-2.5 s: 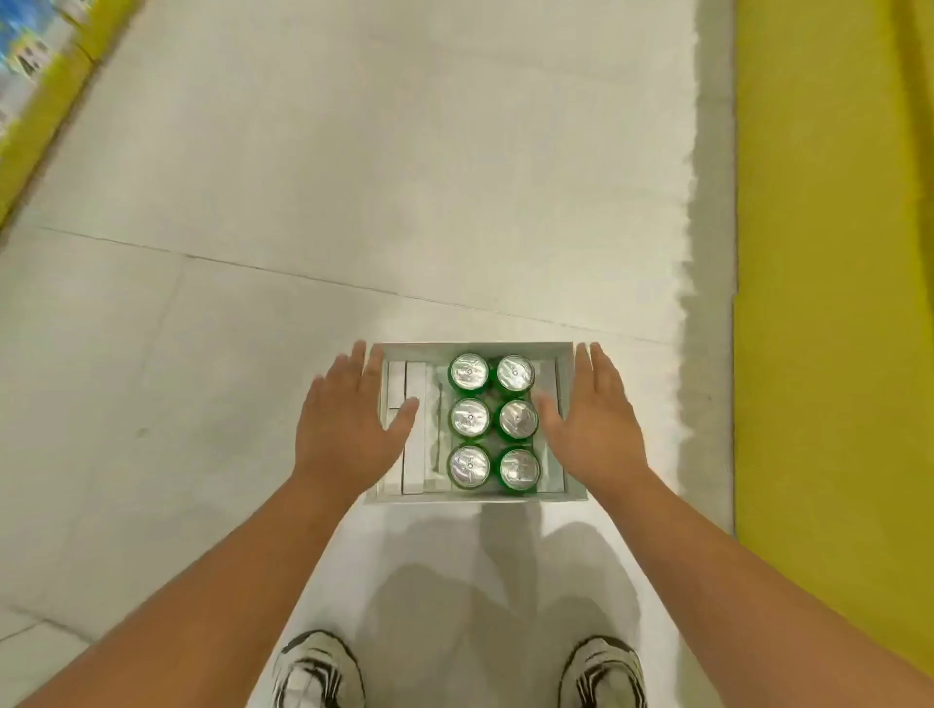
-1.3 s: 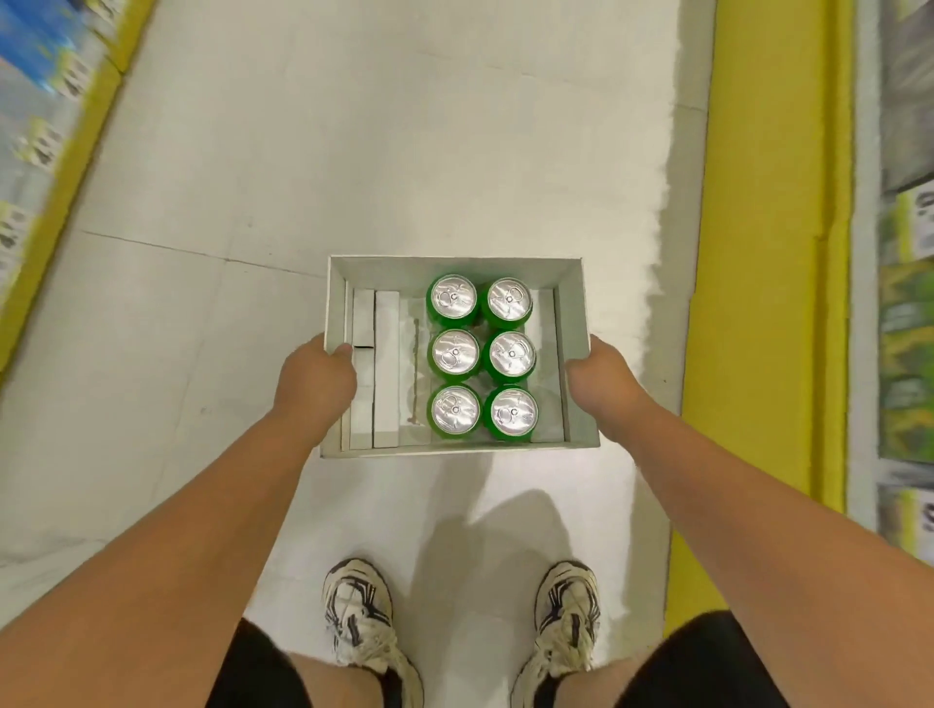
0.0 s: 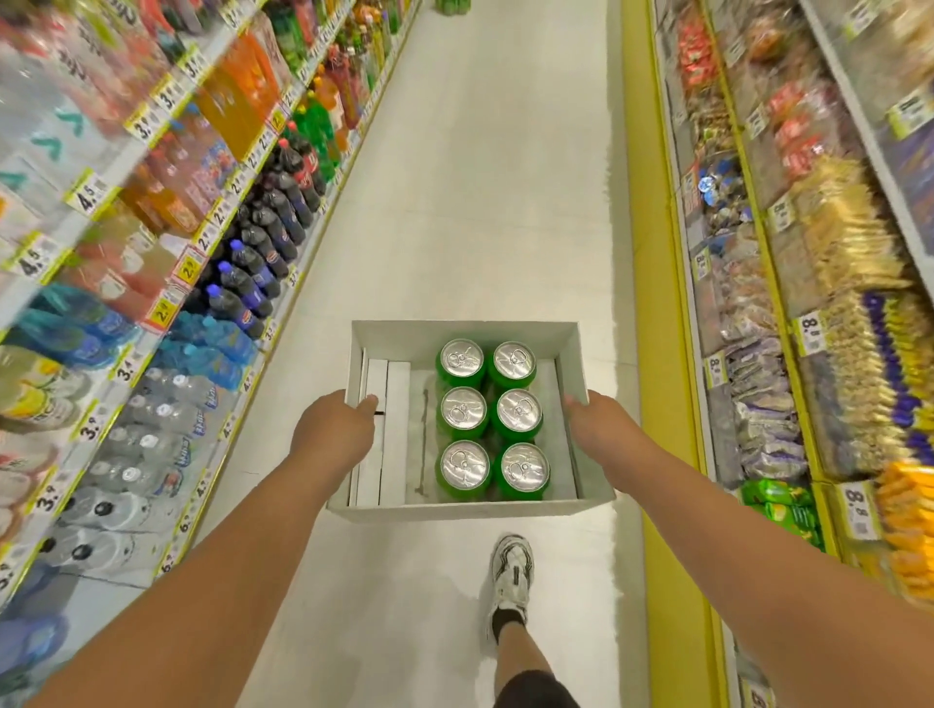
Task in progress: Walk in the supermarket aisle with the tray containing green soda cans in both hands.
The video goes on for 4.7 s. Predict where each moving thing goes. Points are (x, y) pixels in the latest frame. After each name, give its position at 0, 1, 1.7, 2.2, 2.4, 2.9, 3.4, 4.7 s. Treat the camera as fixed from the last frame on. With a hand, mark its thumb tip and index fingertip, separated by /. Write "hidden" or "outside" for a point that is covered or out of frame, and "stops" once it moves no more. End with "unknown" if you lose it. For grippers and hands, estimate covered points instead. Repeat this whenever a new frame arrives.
white cardboard tray: (467, 418) (474, 17) outside outside outside outside outside outside
green soda can: (461, 363) outside outside outside outside outside outside outside
green soda can: (512, 366) (504, 6) outside outside outside outside outside outside
green soda can: (463, 412) (470, 13) outside outside outside outside outside outside
green soda can: (517, 415) (505, 25) outside outside outside outside outside outside
green soda can: (464, 469) (470, 46) outside outside outside outside outside outside
green soda can: (522, 470) (508, 47) outside outside outside outside outside outside
left hand: (371, 388)/(341, 391) outside/(391, 22) outside outside outside outside outside outside
right hand: (569, 394)/(568, 394) (540, 12)/(541, 34) outside outside outside outside outside outside

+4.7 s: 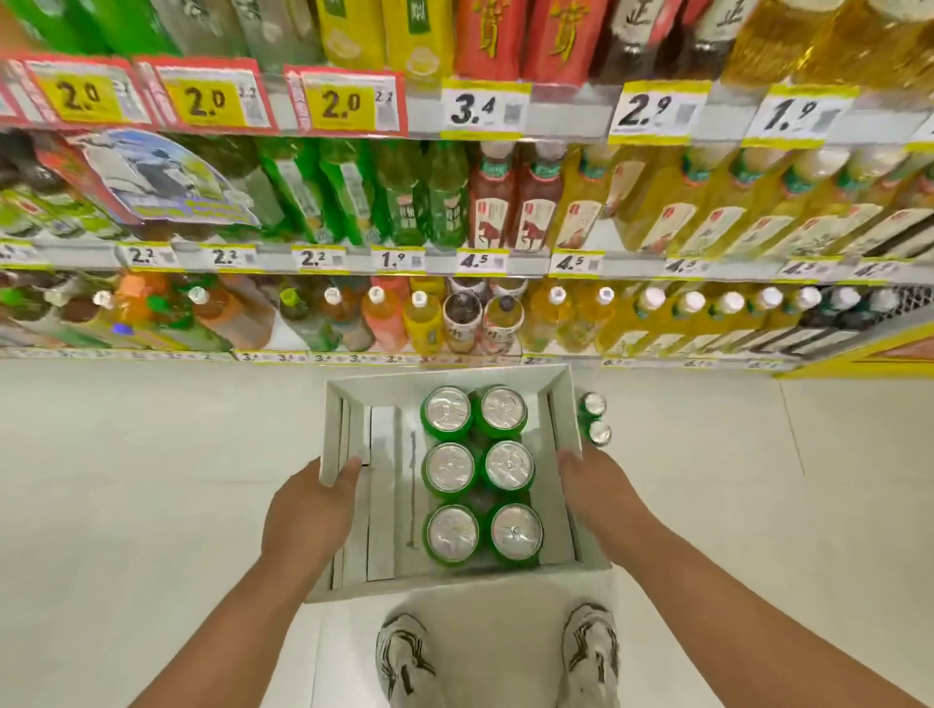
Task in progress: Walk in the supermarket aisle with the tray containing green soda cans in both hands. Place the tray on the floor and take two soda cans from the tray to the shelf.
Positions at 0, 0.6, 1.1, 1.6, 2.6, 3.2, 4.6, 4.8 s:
white cardboard tray: (454, 482) (445, 466) (447, 456) (447, 455) (447, 455) (447, 455) hidden hidden
green soda can: (447, 413) (442, 429) (443, 424) (445, 424) (441, 419) (470, 330) hidden hidden
green soda can: (501, 413) (471, 428) (471, 423) (470, 424) (472, 418) (594, 331) hidden hidden
green soda can: (508, 467) (476, 458) (473, 450) (474, 451) (474, 451) (474, 451) hidden hidden
green soda can: (452, 534) (446, 494) (447, 481) (446, 481) (446, 481) (446, 481) hidden hidden
green soda can: (515, 533) (479, 492) (476, 480) (476, 481) (476, 481) (476, 481) hidden hidden
left hand: (348, 450)/(342, 462) (390, 453)/(381, 460) (400, 443)/(391, 447) (431, 424)/(415, 417) (457, 429)/(439, 408) (507, 353)/(463, 301) unknown
right hand: (565, 454)/(555, 455) (508, 447)/(502, 446) (503, 442)/(499, 435) (483, 421)/(491, 402) (460, 432)/(471, 414) (546, 353)/(584, 306) unknown

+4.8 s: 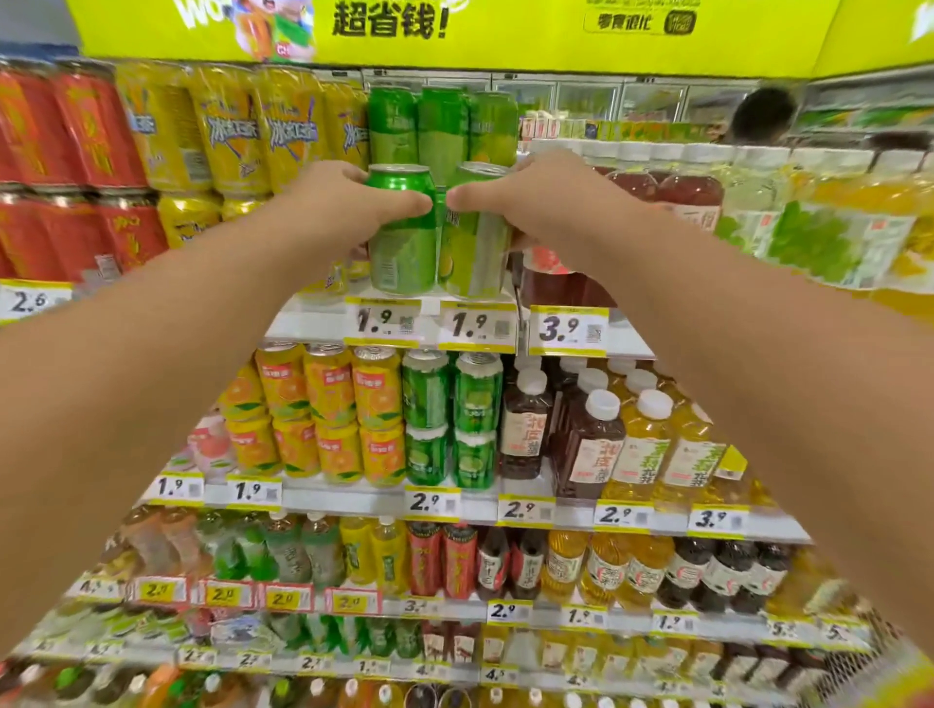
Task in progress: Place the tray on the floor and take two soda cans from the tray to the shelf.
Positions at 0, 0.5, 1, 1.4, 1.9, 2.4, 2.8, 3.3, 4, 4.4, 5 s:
green soda can: (401, 229) (411, 243) (409, 248) (407, 247) (408, 245) (427, 236) (425, 237) (418, 221) stops
left hand: (442, 193)/(387, 197) (443, 214)/(391, 221) (443, 219)/(398, 221) (422, 249)/(377, 240) (428, 258)/(391, 264) (447, 251)/(415, 263) (444, 246)/(403, 240) (434, 255)/(406, 246) (413, 622)/(385, 570) outside outside
right hand: (431, 189)/(491, 198) (455, 223)/(476, 217) (458, 217)/(483, 216) (471, 274)/(500, 283) (476, 274)/(487, 285) (489, 270)/(489, 263) (459, 245)/(484, 270) (461, 267)/(488, 292) (462, 631)/(452, 567) outside outside

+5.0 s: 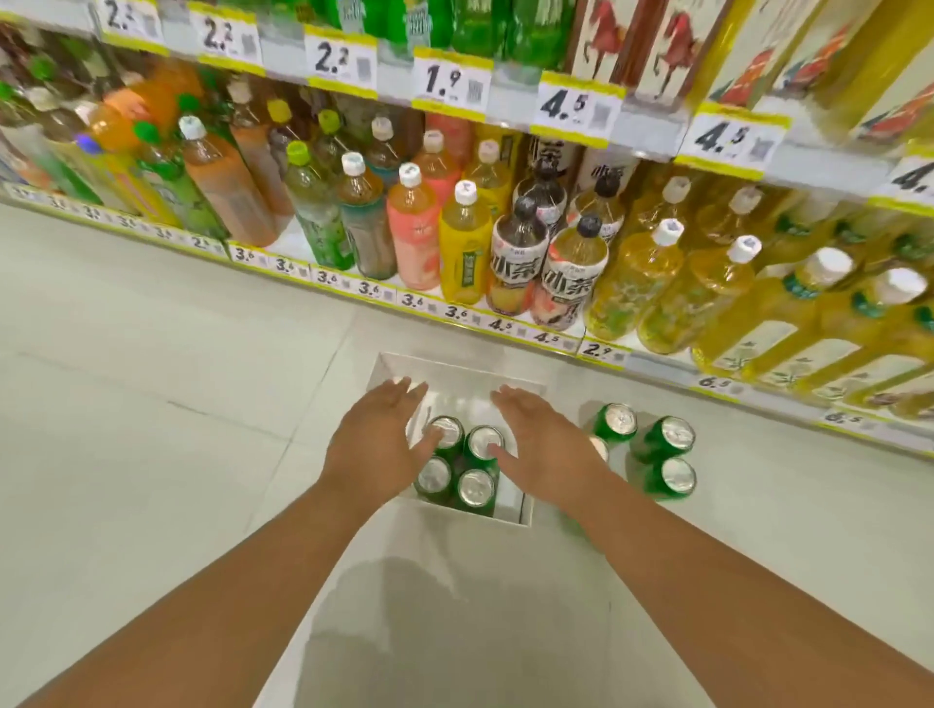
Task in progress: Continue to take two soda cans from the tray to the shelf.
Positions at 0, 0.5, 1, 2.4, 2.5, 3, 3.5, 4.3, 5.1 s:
left hand: (441, 427)/(423, 383) (459, 456)/(444, 401) (454, 448)/(438, 415) unknown
right hand: (490, 437)/(493, 384) (489, 461)/(475, 413) (480, 461)/(475, 409) unknown

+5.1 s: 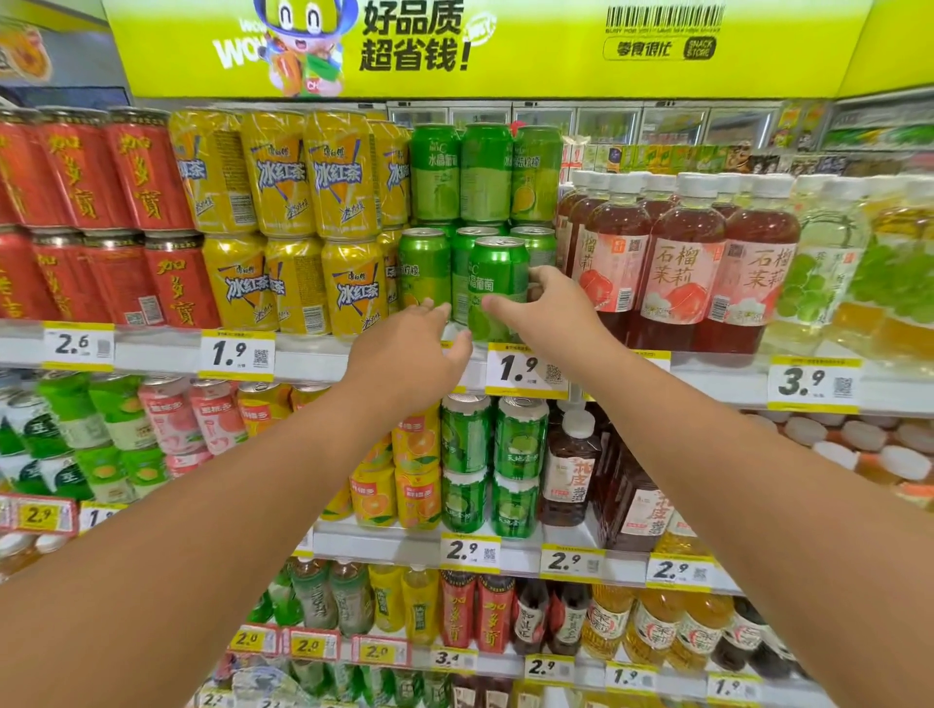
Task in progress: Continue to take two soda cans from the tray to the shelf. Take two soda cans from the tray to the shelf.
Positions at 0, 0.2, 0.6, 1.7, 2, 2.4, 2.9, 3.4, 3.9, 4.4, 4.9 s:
green soda can: (498, 289) (499, 288) (497, 288) (434, 173) stops
left hand: (464, 327)/(445, 296) (471, 326)/(449, 297) (464, 338)/(450, 310) (427, 376)/(424, 326) (430, 375)/(425, 325) (432, 400)/(421, 349) (416, 561)/(405, 486) outside/(361, 695) outside outside outside
right hand: (482, 294)/(509, 278) (478, 293)/(514, 272) (472, 296)/(509, 274) (399, 170)/(458, 155) (404, 174)/(459, 165) (457, 375)/(462, 324) (469, 571)/(470, 487) outside/(422, 656) outside outside outside

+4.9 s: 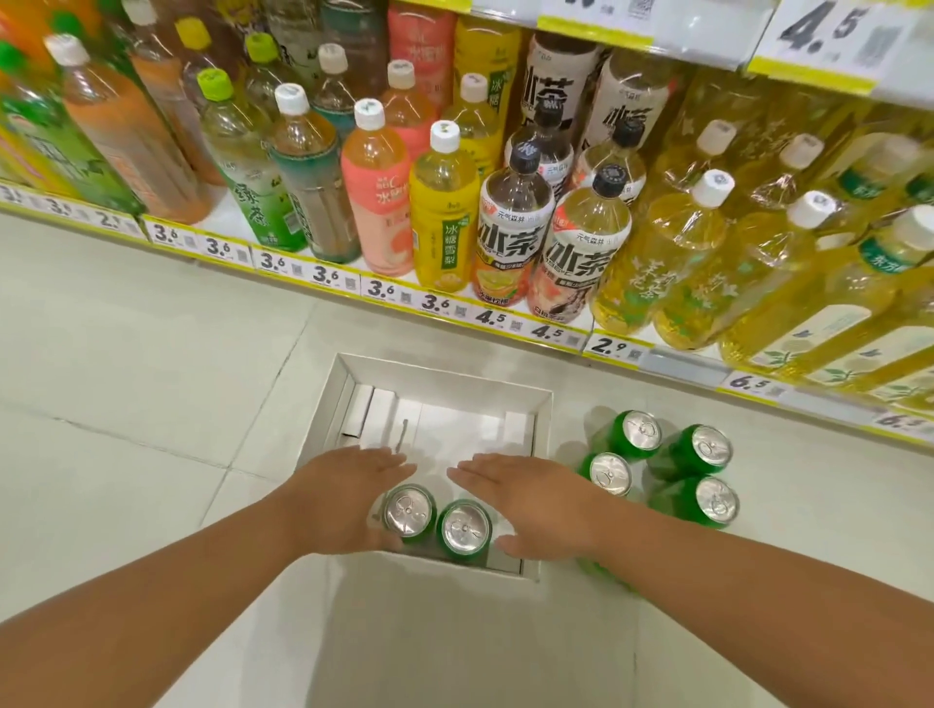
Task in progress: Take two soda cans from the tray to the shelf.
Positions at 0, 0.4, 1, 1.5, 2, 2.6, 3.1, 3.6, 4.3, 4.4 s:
green soda can: (409, 514) (413, 512) (362, 262) hidden hidden hidden hidden hidden hidden hidden
green soda can: (464, 531) (462, 530) (509, 298) hidden hidden hidden hidden hidden hidden hidden
left hand: (408, 539)/(417, 454) (399, 542)/(424, 495) (409, 390)/(387, 307) unknown
right hand: (494, 530)/(450, 459) (489, 551)/(449, 497) (460, 410)/(473, 294) unknown

